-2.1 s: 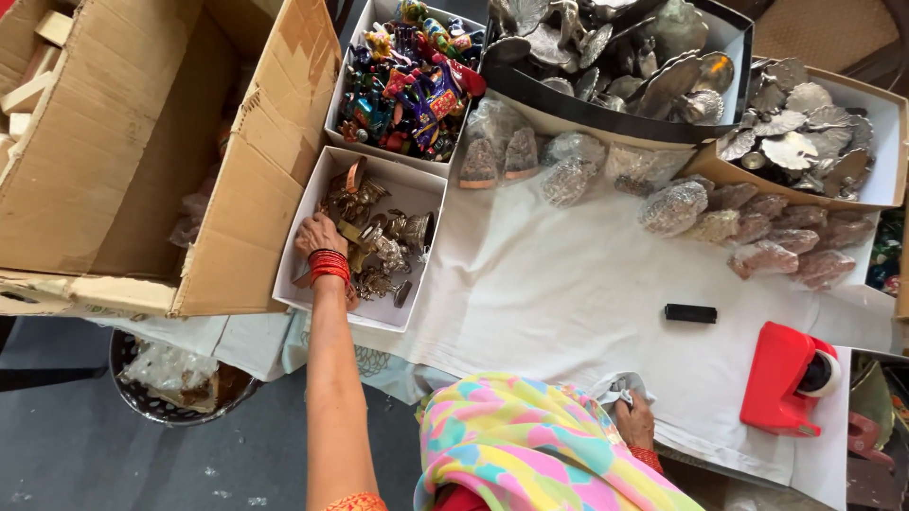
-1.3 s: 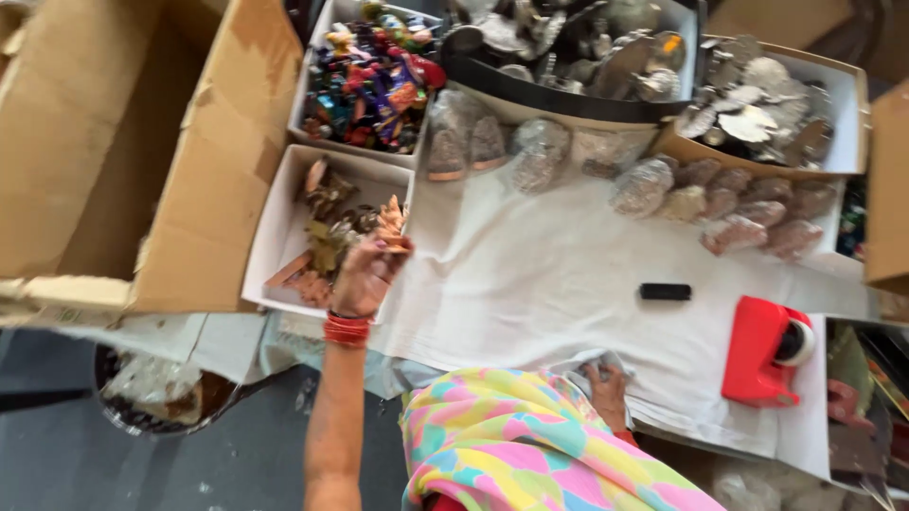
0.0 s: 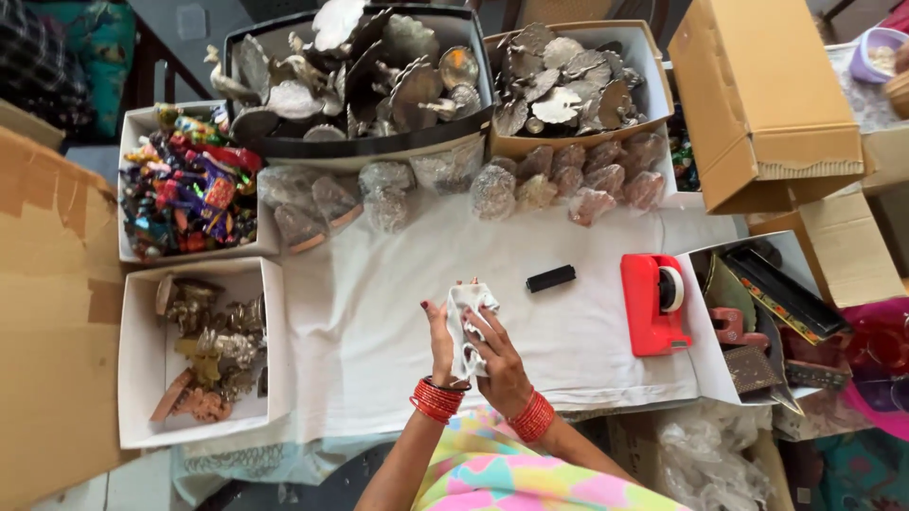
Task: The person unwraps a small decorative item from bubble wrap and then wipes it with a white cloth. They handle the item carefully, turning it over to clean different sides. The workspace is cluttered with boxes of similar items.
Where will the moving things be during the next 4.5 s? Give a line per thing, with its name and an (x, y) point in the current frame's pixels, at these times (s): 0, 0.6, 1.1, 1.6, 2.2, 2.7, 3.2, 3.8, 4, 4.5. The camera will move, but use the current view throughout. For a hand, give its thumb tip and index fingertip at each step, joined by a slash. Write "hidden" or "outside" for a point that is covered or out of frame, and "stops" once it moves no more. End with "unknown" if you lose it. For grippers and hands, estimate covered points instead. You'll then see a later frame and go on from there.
white wiping cloth: (469, 319) (444, 308) (412, 332) (426, 326) (470, 308) (462, 329) (500, 317) (505, 334) (470, 314) (455, 312)
left hand: (423, 303)/(463, 281) (440, 317)/(456, 292) (415, 345)/(431, 322) (452, 324)/(462, 313) (459, 329)/(464, 307) (450, 338)/(456, 308) (439, 326)/(436, 303) (462, 330)/(454, 310) (460, 331)/(464, 312) (458, 333)/(463, 310)
right hand: (477, 355)/(466, 328) (456, 337)/(438, 306) (426, 361)/(423, 324) (445, 358)/(433, 330) (473, 322)/(481, 285) (466, 361)/(461, 335) (542, 303)/(515, 293) (559, 337)/(540, 322) (494, 349)/(474, 326) (471, 338)/(477, 303)

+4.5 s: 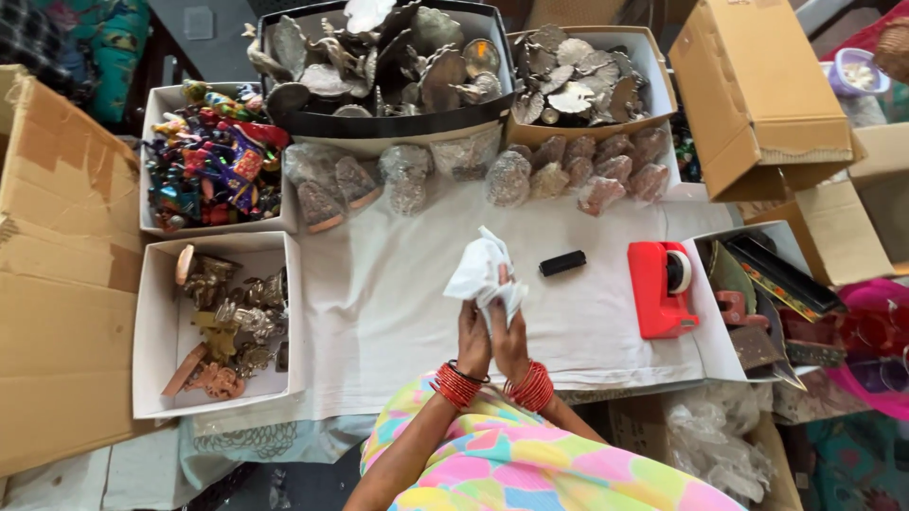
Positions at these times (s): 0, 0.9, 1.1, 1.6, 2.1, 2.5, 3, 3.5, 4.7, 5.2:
small copper-colored figurine: hidden (511, 316) (501, 314) (499, 318) (487, 304) (477, 292) hidden hidden hidden hidden
white wiping cloth: (484, 277) (507, 264) (518, 262) (518, 268) (487, 283) (525, 274) (500, 263) (508, 262) (502, 277) (498, 274)
left hand: (482, 303)/(486, 282) (501, 304)/(513, 299) (485, 303)/(500, 295) (486, 299)/(495, 303) (484, 301)/(485, 284) (456, 279)/(471, 278) (497, 293)/(505, 288) (495, 295)/(499, 292) (507, 302)/(509, 299) (491, 299)/(495, 288)
right hand: (500, 300)/(504, 269) (533, 298)/(524, 290) (524, 302)/(527, 292) (517, 292)/(535, 260) (494, 306)/(506, 268) (547, 299)/(532, 298) (521, 283)/(513, 271) (516, 273)/(522, 251) (540, 278)/(531, 250) (517, 289)/(524, 262)

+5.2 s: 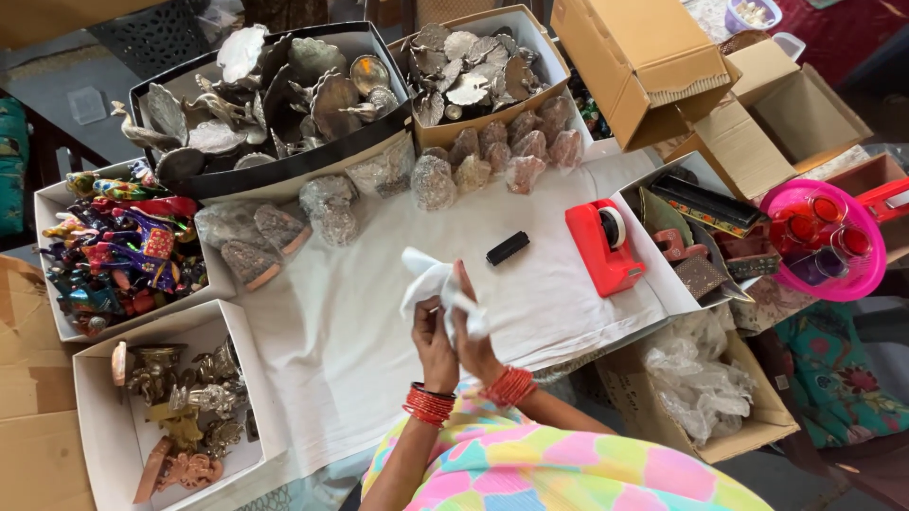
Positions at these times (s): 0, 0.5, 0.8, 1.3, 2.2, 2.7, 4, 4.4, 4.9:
small copper-colored figurine: hidden hidden hidden (448, 309) (445, 328) (436, 317) (416, 309) (410, 309) (424, 307)
white wiping cloth: (438, 287) (419, 307) (437, 273) (448, 264) (438, 283) (449, 297) (426, 293) (419, 300) (416, 301)
left hand: (440, 312)/(441, 300) (421, 317)/(421, 306) (440, 305)/(445, 301) (439, 303)/(445, 302) (433, 306)/(433, 289) (430, 307)/(433, 303) (411, 306)/(413, 301) (401, 301)/(403, 297) (416, 308)/(416, 307)
right hand: (458, 296)/(460, 267) (438, 347)/(438, 307) (467, 286)/(453, 289) (476, 283)/(457, 288) (466, 297)/(442, 310) (469, 322)/(449, 312) (456, 331)/(443, 316) (450, 344)/(440, 328) (446, 323)/(432, 310)

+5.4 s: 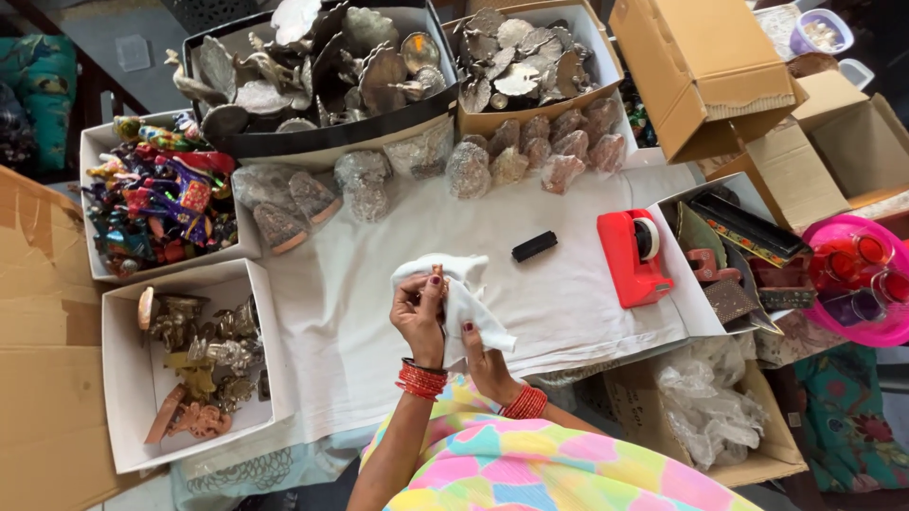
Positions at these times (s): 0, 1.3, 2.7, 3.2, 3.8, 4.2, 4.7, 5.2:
small copper-colored figurine: (436, 285) (433, 285) (414, 302) (421, 303) (431, 298) (416, 302) (418, 294) (447, 314)
white wiping cloth: (456, 298) (450, 266) (438, 292) (445, 289) (443, 286) (448, 299) (455, 294) (453, 289)
left hand: (433, 280)/(432, 281) (437, 281)/(424, 261) (429, 287)/(418, 285) (442, 287)/(432, 292) (449, 289)/(442, 293) (432, 288)/(419, 290) (434, 282)/(423, 282) (441, 285)/(438, 283)
right hand: (468, 325)/(456, 313) (456, 302)/(443, 298) (448, 330)/(446, 315) (459, 317)/(457, 308) (460, 311)/(452, 311) (459, 332)/(449, 328) (463, 330)/(455, 314) (470, 298)/(448, 299)

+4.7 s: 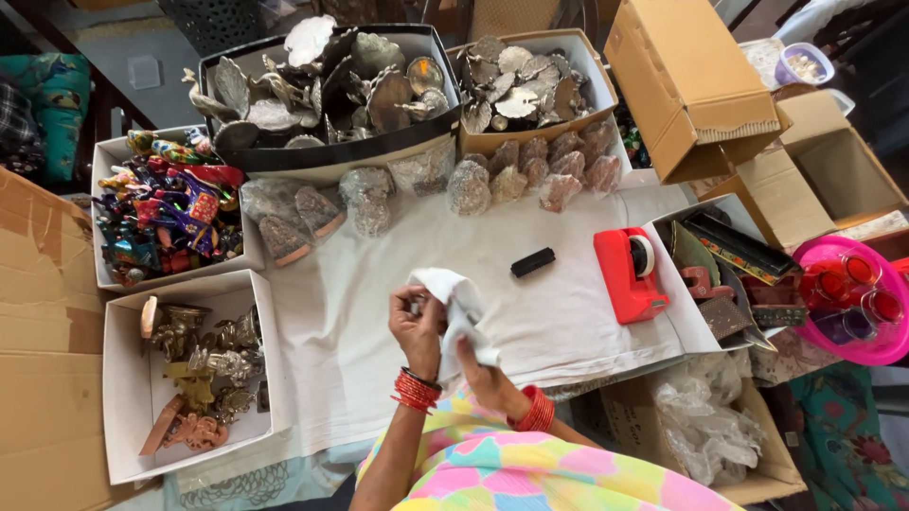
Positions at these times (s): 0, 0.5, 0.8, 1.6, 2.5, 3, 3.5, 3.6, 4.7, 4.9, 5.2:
small copper-colored figurine: (419, 307) (447, 327) hidden hidden hidden hidden hidden hidden hidden (460, 318) (425, 302)
white wiping cloth: (454, 308) (453, 303) (434, 304) (439, 280) (447, 287) (449, 281) (456, 284) (449, 284) (437, 303) (434, 296) (451, 327)
left hand: (435, 296)/(424, 295) (441, 298)/(438, 297) (438, 311)/(438, 290) (439, 303)/(447, 298) (441, 300)/(440, 291) (447, 303)/(447, 295) (459, 303)/(453, 298) (464, 305)/(458, 309) (441, 305)/(431, 299) (478, 314)/(464, 307) (441, 296)/(431, 295)
right hand: (462, 344)/(454, 328) (469, 312)/(447, 314) (445, 340)/(448, 298) (463, 307)/(459, 279) (467, 315)/(459, 301) (466, 313)/(460, 294) (476, 309)/(458, 299) (485, 296)/(459, 296) (455, 352)/(450, 333) (472, 314)/(453, 308) (460, 357)/(456, 329)

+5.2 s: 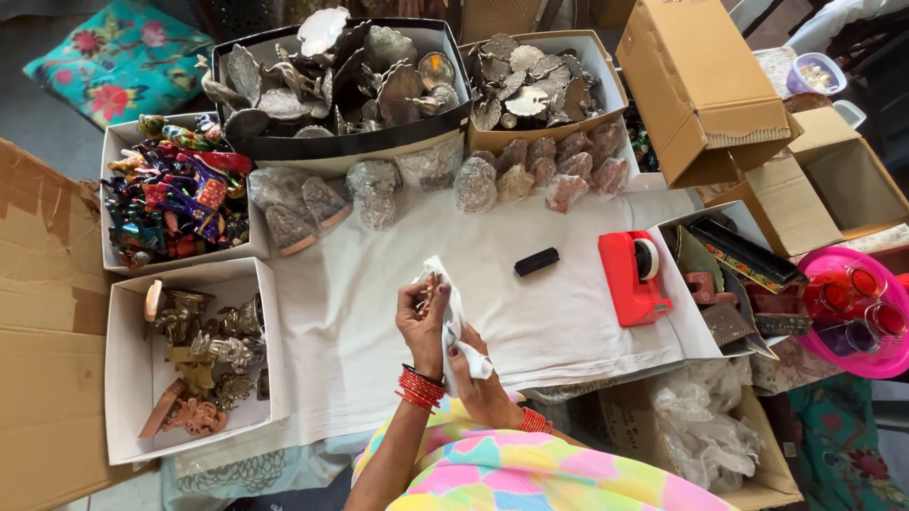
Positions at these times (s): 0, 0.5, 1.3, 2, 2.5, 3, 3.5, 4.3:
small copper-colored figurine: (429, 294) (473, 314) (456, 300) (465, 300) (472, 307) (459, 303) stops
white wiping cloth: (453, 319) (453, 300) (453, 283) (447, 292) (450, 289) (467, 278) (458, 282) (459, 279)
left hand: (445, 289)/(435, 287) (464, 296)/(463, 300) (430, 305)/(452, 279) (467, 298)/(468, 289) (472, 300)/(477, 291) (440, 291)/(453, 287) (455, 297)/(470, 293) (434, 290)/(454, 296)
right hand: (461, 349)/(458, 322) (482, 321)/(464, 310) (468, 310)/(460, 288) (480, 304)/(463, 295) (484, 297)/(464, 295) (492, 321)/(488, 294) (469, 300)/(467, 262) (478, 285)/(477, 255)

